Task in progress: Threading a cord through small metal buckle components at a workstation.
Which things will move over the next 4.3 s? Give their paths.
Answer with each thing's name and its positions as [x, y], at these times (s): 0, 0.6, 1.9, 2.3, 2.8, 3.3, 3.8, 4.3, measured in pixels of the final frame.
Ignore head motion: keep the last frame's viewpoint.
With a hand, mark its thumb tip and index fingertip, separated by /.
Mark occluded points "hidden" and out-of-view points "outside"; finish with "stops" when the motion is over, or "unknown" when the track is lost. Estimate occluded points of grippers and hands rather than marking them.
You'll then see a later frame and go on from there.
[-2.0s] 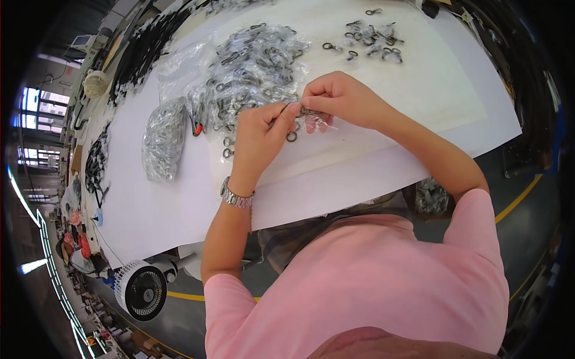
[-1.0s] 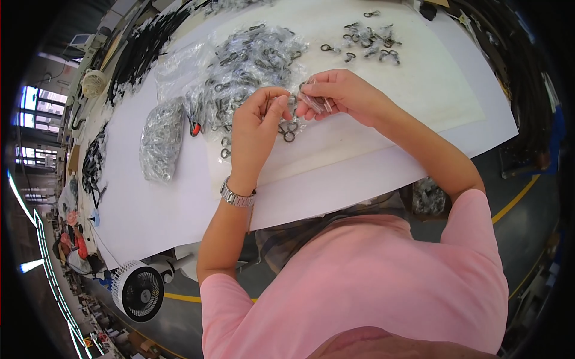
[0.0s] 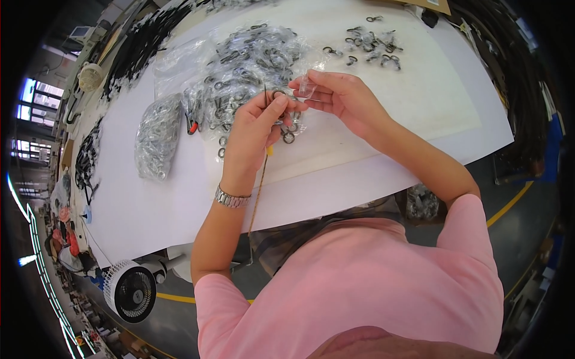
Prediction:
yellow-handled needle tool with cord: [268, 124] [256, 120] [264, 121] [262, 113] [263, 116] [264, 121] [254, 157] hidden
metal swivel clasp: [281, 97] [288, 97] [298, 92] [297, 90] [305, 115] [308, 115] [300, 100] [294, 99]
small clear plastic sleeve: [305, 90] [307, 87] [303, 88] [288, 87] [295, 106] [285, 105] [285, 96] [289, 97]
left hand: [286, 98]/[297, 99] [278, 94]/[286, 90] [289, 99]/[287, 100] [292, 97]/[293, 104] [293, 102]/[294, 103] [296, 106]/[295, 105] [279, 102]/[289, 87] [287, 104]/[292, 90]
right hand: [317, 69]/[301, 79] [314, 72]/[300, 84] [315, 74]/[293, 85] [304, 83]/[287, 90] [301, 103]/[296, 117] [305, 105]/[303, 121] [304, 98]/[305, 111] [303, 98]/[301, 108]

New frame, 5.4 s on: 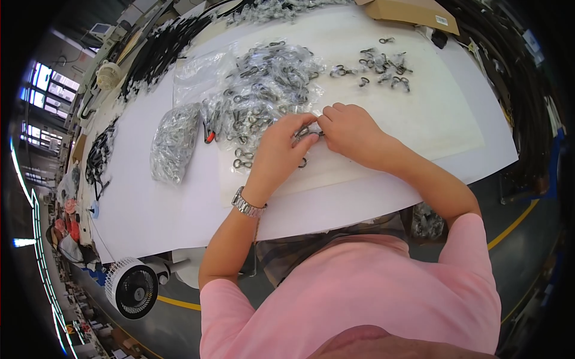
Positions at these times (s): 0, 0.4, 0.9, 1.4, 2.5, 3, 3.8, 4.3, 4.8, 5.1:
yellow-handled needle tool with cord: [296, 137] [297, 135] [280, 130] [286, 136] [289, 138] [286, 132] [284, 130] [277, 124] [292, 141] [287, 138]
metal swivel clasp: [310, 133] [309, 127] [311, 119] [313, 116] [316, 127] [315, 130] [314, 135] [316, 117] [309, 116] [305, 116]
small clear plastic sleeve: hidden [315, 128] [321, 133] [327, 126] [332, 135] [327, 139] [324, 141] [319, 124] [313, 116] [308, 121]
left hand: [311, 129]/[312, 115] [313, 131]/[313, 118] [305, 121]/[300, 136] [307, 123]/[304, 137] [308, 123]/[301, 141] [303, 121]/[302, 124] [306, 121]/[305, 127] [299, 112]/[300, 114] [316, 122]/[319, 123] [311, 121]/[315, 121]
right hand: [332, 132]/[329, 126] [327, 131]/[328, 126] [317, 126]/[312, 121] [320, 105]/[320, 117] [320, 113]/[319, 123] [314, 119]/[315, 126] [314, 125]/[319, 133] [315, 114]/[312, 118] [315, 106]/[305, 109] [317, 104]/[301, 112]

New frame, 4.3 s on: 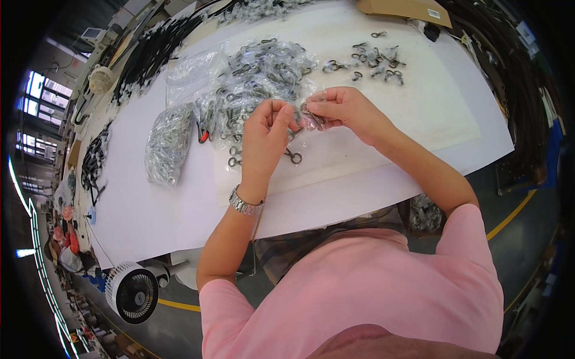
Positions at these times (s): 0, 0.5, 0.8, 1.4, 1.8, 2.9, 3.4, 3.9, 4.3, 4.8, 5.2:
yellow-handled needle tool with cord: [270, 121] [287, 138] [281, 135] [282, 134] [276, 129] [287, 136] [288, 134] [286, 137] [264, 132] [268, 131] [272, 130]
metal swivel clasp: [310, 113] [303, 112] [299, 112] [305, 137] [288, 133] [303, 114] [300, 110] [300, 115] [302, 116] [304, 128] [314, 132]
small clear plastic sleeve: [314, 119] [307, 112] [302, 117] [308, 111] [314, 103] [309, 104] [308, 107] [297, 112] [294, 106] [295, 117] [302, 121]
left hand: [293, 108]/[294, 111] [310, 117]/[313, 118] [305, 117]/[309, 117] [304, 119]/[312, 122] [279, 113]/[283, 112] [294, 123]/[295, 92] [290, 121]/[295, 93] [299, 121]/[293, 93] [283, 110]/[292, 101] [295, 114]/[296, 118] [302, 117]/[301, 121]
right hand: [309, 110]/[306, 114] [309, 101]/[298, 105] [310, 100]/[295, 108] [317, 95]/[302, 105] [321, 88]/[308, 96] [322, 92]/[305, 97] [318, 97]/[307, 101] [308, 109]/[296, 110] [306, 112]/[293, 94] [302, 123]/[292, 118] [311, 121]/[308, 137]

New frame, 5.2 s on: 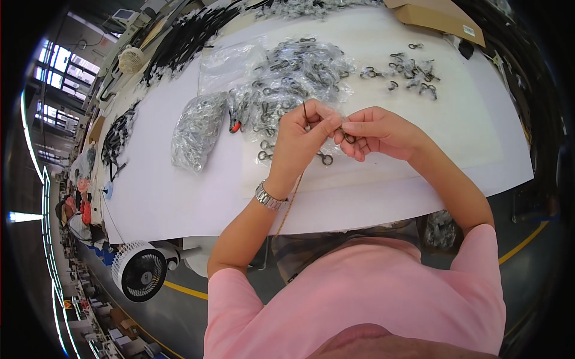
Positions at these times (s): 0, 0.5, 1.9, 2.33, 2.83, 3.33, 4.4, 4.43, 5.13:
yellow-handled needle tool with cord: [307, 127] [296, 127] [299, 110] [309, 124] [313, 127] [314, 131] [331, 129] [331, 127] [322, 136]
metal swivel clasp: [348, 136] [334, 129] [376, 66] stops
metal swivel clasp: hidden hidden [326, 137] [348, 129] [341, 128] [342, 126] [352, 130] [351, 129] [344, 113]
small clear plastic sleeve: hidden hidden hidden hidden [352, 143] [353, 146] [362, 147] [361, 146] [343, 110]
left hand: [338, 118]/[337, 122] [311, 109]/[315, 106] [314, 104]/[323, 106] [326, 117]/[328, 112] [334, 125]/[330, 131] [340, 122]/[335, 136] [341, 127]/[333, 135] [341, 126]/[334, 131] [345, 121]/[353, 123]
right hand: [347, 123]/[341, 139] [344, 126]/[342, 141] [336, 141]/[332, 130] [362, 129]/[362, 123] [342, 130]/[341, 137] [344, 135]/[348, 135] [347, 134]/[349, 142] [347, 133]/[349, 142] [347, 102]/[333, 113]

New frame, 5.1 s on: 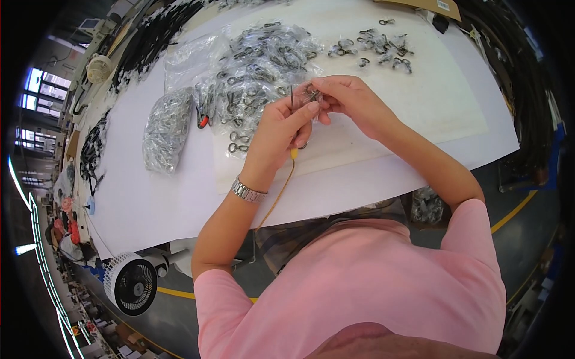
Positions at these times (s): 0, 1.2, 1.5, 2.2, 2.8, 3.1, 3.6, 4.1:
yellow-handled needle tool with cord: [293, 121] [276, 119] [276, 119] [275, 119] [294, 93] [305, 94] [300, 111] [296, 127]
metal swivel clasp: [314, 94] [308, 95] [305, 91] [318, 96] [323, 102] [336, 98] [340, 104] [320, 108]
small clear plastic sleeve: [313, 92] [318, 86] [316, 88] [315, 88] hidden hidden hidden [315, 111]
left hand: [315, 103]/[324, 104] [299, 97]/[305, 90] [300, 95]/[298, 83] [300, 93]/[308, 86] [313, 101]/[307, 104] [324, 100]/[316, 102] [320, 90]/[321, 96] [311, 114]/[324, 98]
right hand: [316, 83]/[303, 96] [328, 69]/[315, 81] [324, 73]/[311, 87] [325, 79]/[312, 89] [321, 101]/[319, 110] [335, 93]/[337, 104] [342, 103]/[343, 113] [321, 103]/[318, 116]

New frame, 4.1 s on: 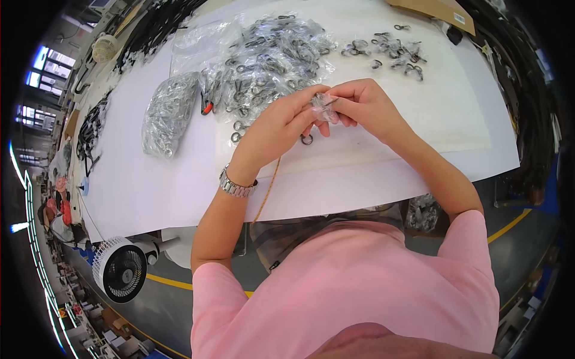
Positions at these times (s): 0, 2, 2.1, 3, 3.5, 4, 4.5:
yellow-handled needle tool with cord: [301, 121] [291, 102] [292, 103] [301, 124] [296, 122] [295, 118] [285, 113]
metal swivel clasp: [306, 138] [318, 93] [318, 93] [326, 103] [325, 97] [323, 100] [305, 93]
small clear plastic sleeve: hidden [315, 120] [313, 120] [327, 78] [322, 89] [324, 80] [325, 80]
left hand: [318, 109]/[332, 94] [313, 99]/[311, 111] [313, 99]/[310, 113] [324, 109]/[330, 119] [317, 101]/[325, 112] [318, 104]/[324, 114] [305, 93]/[312, 99]
right hand: [329, 99]/[324, 111] [325, 92]/[326, 97] [326, 93]/[326, 97] [329, 81]/[337, 91] [334, 73]/[315, 85] [328, 88]/[313, 96] [336, 75]/[321, 83]

